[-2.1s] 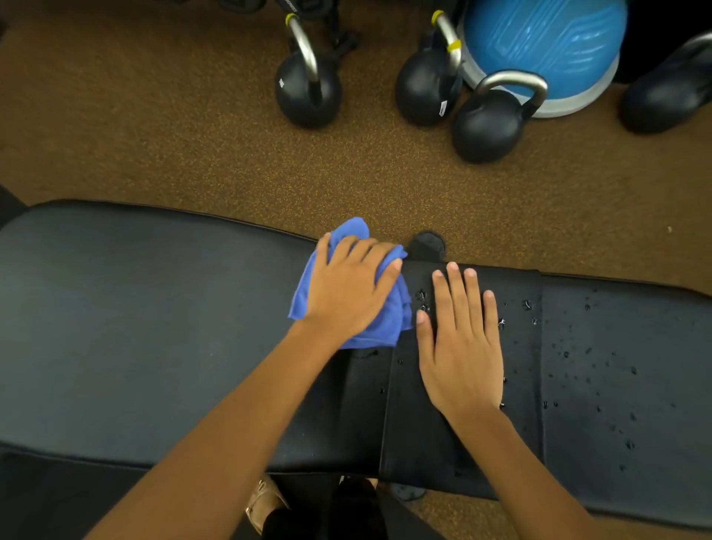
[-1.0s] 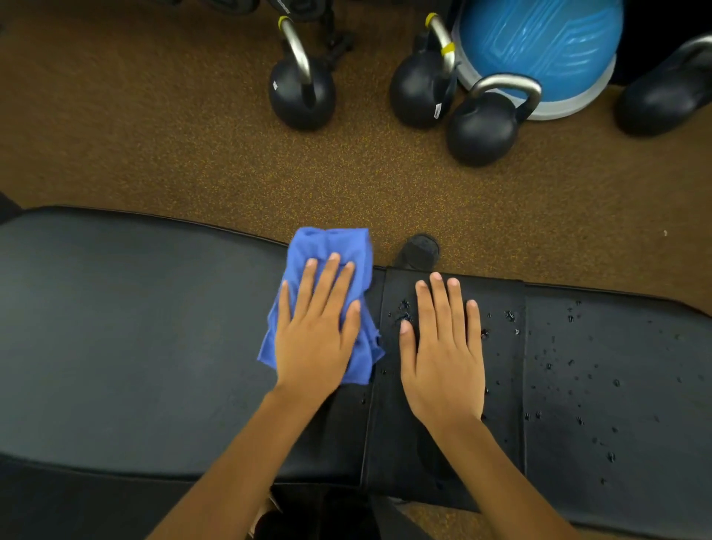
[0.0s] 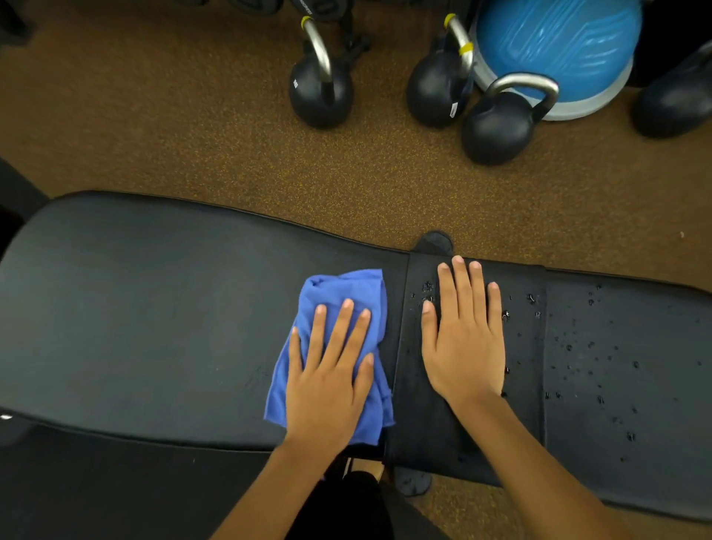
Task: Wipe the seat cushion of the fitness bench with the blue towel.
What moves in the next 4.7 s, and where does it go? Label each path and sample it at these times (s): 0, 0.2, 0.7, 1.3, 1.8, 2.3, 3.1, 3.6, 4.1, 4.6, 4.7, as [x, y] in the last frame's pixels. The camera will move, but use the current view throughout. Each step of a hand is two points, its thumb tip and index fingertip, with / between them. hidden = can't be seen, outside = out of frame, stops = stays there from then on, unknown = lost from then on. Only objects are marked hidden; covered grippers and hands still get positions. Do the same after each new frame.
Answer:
blue towel: [332, 356] [339, 316] [326, 331] [347, 359] [348, 380] [345, 390] [334, 437] [359, 450] [382, 412] [388, 385] [375, 381]
left hand: [366, 352]/[358, 310] [369, 306]/[354, 271] [355, 327]/[344, 290] [383, 357]/[374, 314] [380, 375]/[367, 334] [376, 385]/[358, 346] [363, 432]/[321, 403] [384, 426]/[330, 430] [430, 416]/[399, 380] [438, 388]/[426, 344] [417, 375]/[408, 333]
right hand: [433, 301]/[452, 264] [433, 301]/[452, 264] [433, 302]/[450, 264] [433, 300]/[451, 264] [433, 301]/[449, 263] [433, 317]/[446, 278] [432, 381]/[440, 332] [433, 379]/[441, 330] [464, 385]/[463, 335] stops

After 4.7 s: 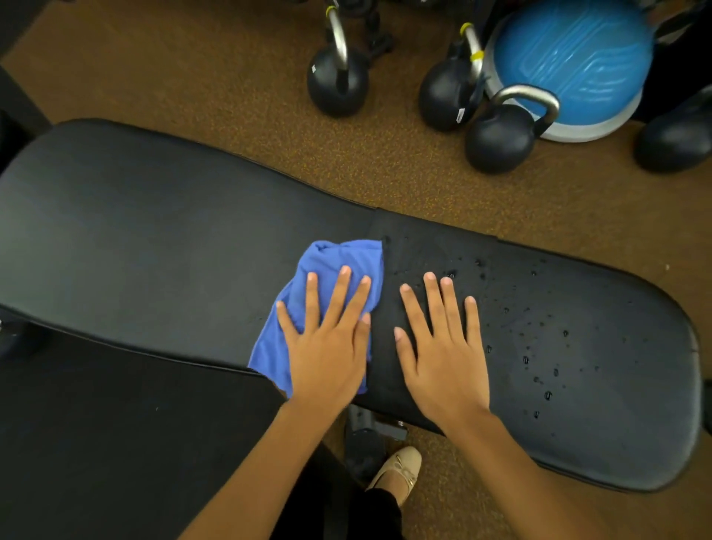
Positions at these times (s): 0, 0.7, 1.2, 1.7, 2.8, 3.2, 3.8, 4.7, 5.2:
blue towel: [323, 315] [350, 259] [399, 292] [407, 276] [405, 253] [433, 256] [458, 267] [444, 298] [427, 355]
left hand: [362, 315]/[361, 278] [395, 257]/[389, 229] [354, 256]/[357, 228] [343, 259]/[338, 233] [344, 254]/[338, 229] [344, 258]/[339, 229] [345, 256]/[339, 230] [345, 258]/[339, 229] [342, 269]/[339, 231]
right hand: [403, 328]/[412, 285] [419, 324]/[424, 283] [374, 264]/[395, 232] [369, 252]/[392, 218] [377, 204]/[393, 208] [401, 210]/[415, 229] [441, 240]/[448, 228] [415, 284]/[425, 246] [401, 346]/[409, 303]

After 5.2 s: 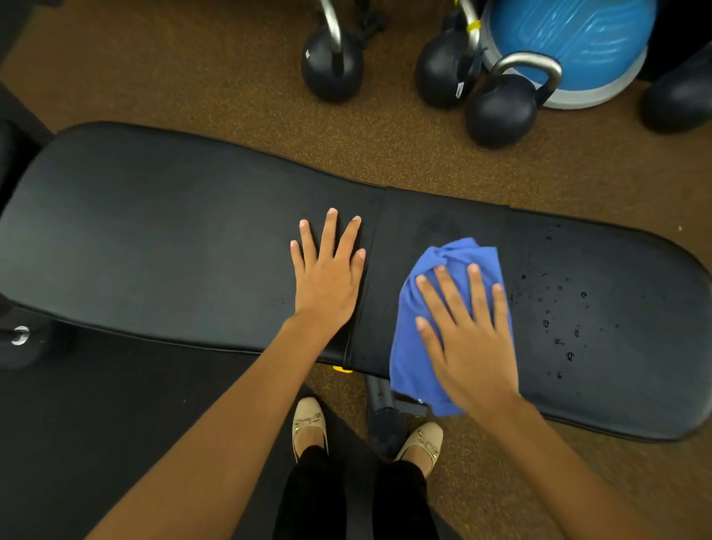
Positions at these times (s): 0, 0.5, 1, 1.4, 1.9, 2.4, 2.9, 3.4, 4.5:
blue towel: [448, 326] [431, 346] [412, 350] [429, 365] [450, 362] [464, 342] [441, 306] [463, 276] [458, 304]
left hand: [358, 249]/[352, 213] [357, 272]/[350, 239] [357, 273]/[350, 240] [358, 273]/[350, 237] [359, 274]/[350, 236] [357, 272]/[348, 237] [357, 273]/[349, 238] [357, 273]/[348, 238] [485, 295]/[466, 245]
right hand: [422, 319]/[427, 278] [423, 393]/[395, 351] [420, 379]/[370, 353] [431, 395]/[375, 381] [460, 394]/[414, 370] [449, 355]/[428, 318] [422, 308]/[413, 273] [443, 273]/[441, 239] [521, 291]/[530, 253]

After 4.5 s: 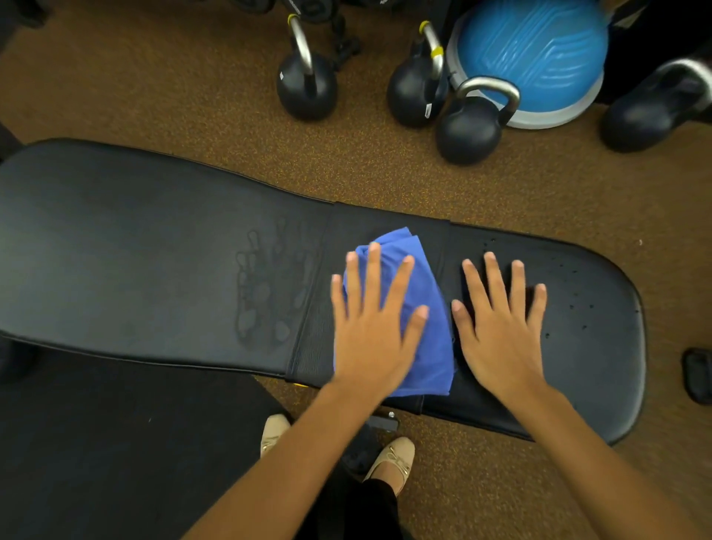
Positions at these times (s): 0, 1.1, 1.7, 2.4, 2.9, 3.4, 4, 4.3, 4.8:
blue towel: [395, 315] [306, 265] [343, 280] [414, 275] [421, 258] [459, 260] [468, 262] [501, 264] [512, 269]
left hand: [421, 306]/[403, 258] [317, 254]/[312, 221] [362, 263]/[357, 234] [449, 264]/[443, 231] [454, 244]/[452, 219] [485, 232]/[475, 227] [482, 231]/[473, 227] [539, 239]/[526, 238] [548, 240]/[538, 240]
right hand: [457, 302]/[469, 265] [457, 306]/[472, 267] [457, 306]/[471, 266] [498, 295]/[509, 260] [501, 296]/[515, 260] [503, 299]/[520, 264] [537, 300]/[552, 267] [546, 310]/[567, 279] [542, 308]/[571, 284]

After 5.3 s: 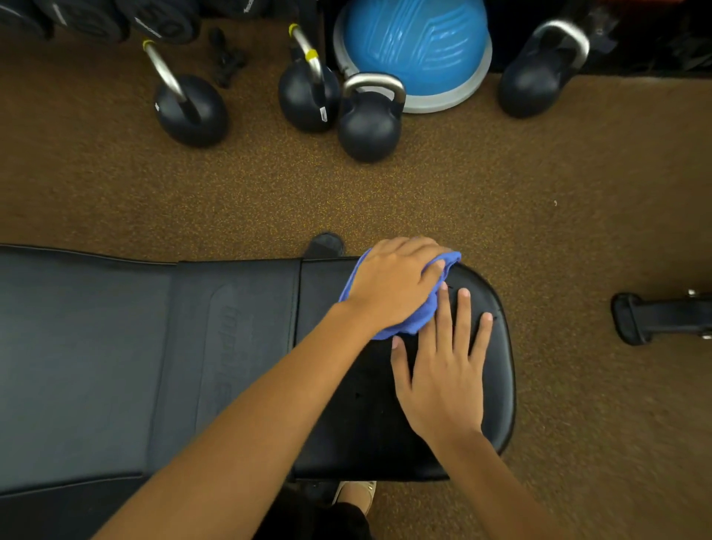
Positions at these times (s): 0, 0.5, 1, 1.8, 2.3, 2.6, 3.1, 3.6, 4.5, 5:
blue towel: [400, 292] [365, 305] [352, 347] [344, 356] [344, 375] [344, 399] [350, 427] [360, 442] [394, 452] [438, 424]
left hand: [438, 259]/[441, 254] [382, 303]/[383, 269] [368, 346]/[368, 305] [358, 346]/[351, 307] [361, 364]/[357, 323] [365, 395]/[361, 350] [367, 423]/[368, 378] [384, 442]/[373, 396] [282, 441]/[275, 389] [283, 439]/[275, 391]
right hand: [402, 337]/[435, 303] [411, 343]/[435, 296] [415, 335]/[435, 294] [411, 334]/[428, 292] [411, 335]/[427, 291] [407, 335]/[427, 291] [408, 333]/[429, 289] [406, 333]/[426, 291] [328, 454]/[337, 389] [445, 486]/[395, 420]

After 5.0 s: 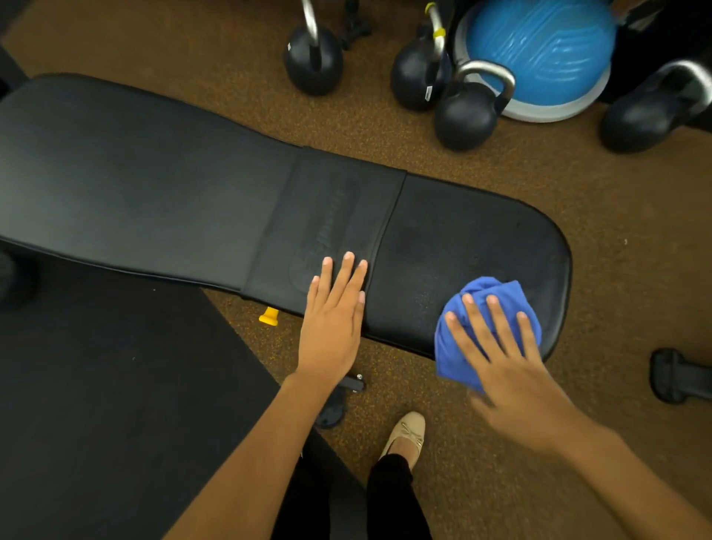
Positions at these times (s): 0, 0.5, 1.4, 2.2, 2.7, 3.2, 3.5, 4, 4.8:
blue towel: [485, 332] [427, 321] [478, 332] [495, 322] [502, 260] [474, 262] [451, 261] [465, 243] [345, 263]
left hand: [361, 291]/[360, 260] [361, 291]/[358, 262] [363, 290]/[358, 260] [366, 291]/[359, 261] [364, 290]/[359, 261] [365, 291]/[359, 263] [425, 268]/[418, 230] [517, 247]/[503, 212] [362, 263]/[364, 228]
right hand: [471, 389]/[451, 314] [420, 338]/[392, 298] [448, 331]/[462, 290] [483, 304]/[508, 271] [487, 234]/[510, 208] [458, 239]/[470, 211] [460, 271]/[466, 235] [509, 306]/[525, 272] [508, 300]/[531, 268]

